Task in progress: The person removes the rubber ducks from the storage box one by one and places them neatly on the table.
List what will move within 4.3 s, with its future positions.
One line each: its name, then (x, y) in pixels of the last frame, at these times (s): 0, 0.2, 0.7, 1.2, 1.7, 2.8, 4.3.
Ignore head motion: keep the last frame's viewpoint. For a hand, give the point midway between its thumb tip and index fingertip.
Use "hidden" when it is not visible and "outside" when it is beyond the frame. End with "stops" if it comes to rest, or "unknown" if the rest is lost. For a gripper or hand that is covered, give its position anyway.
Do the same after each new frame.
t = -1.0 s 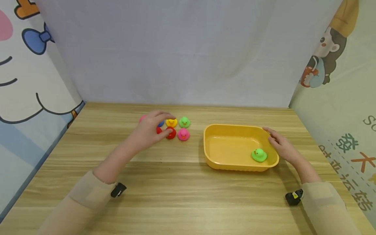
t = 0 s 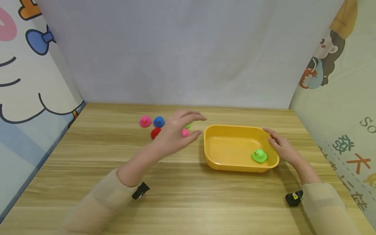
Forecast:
left hand: (201, 126) (207, 127) (223, 131) (237, 140) (247, 145) (251, 152) (249, 155)

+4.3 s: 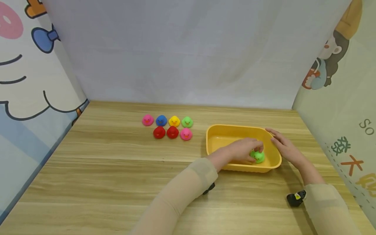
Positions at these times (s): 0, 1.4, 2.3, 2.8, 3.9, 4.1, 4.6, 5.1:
green rubber duck: (258, 156) (248, 149) (236, 137) (231, 132) (203, 121) (196, 121) (180, 121) (165, 122)
left hand: (252, 155) (244, 148) (233, 137) (226, 133) (198, 124) (191, 123) (174, 123) (161, 125)

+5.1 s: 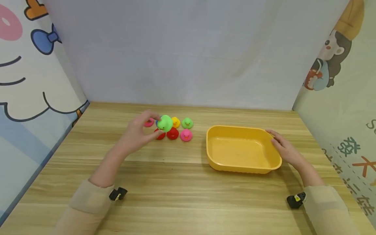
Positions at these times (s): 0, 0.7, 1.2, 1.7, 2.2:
green rubber duck: (165, 123) (153, 128) (145, 130) (144, 133) (147, 133)
left hand: (161, 126) (151, 130) (144, 130) stops

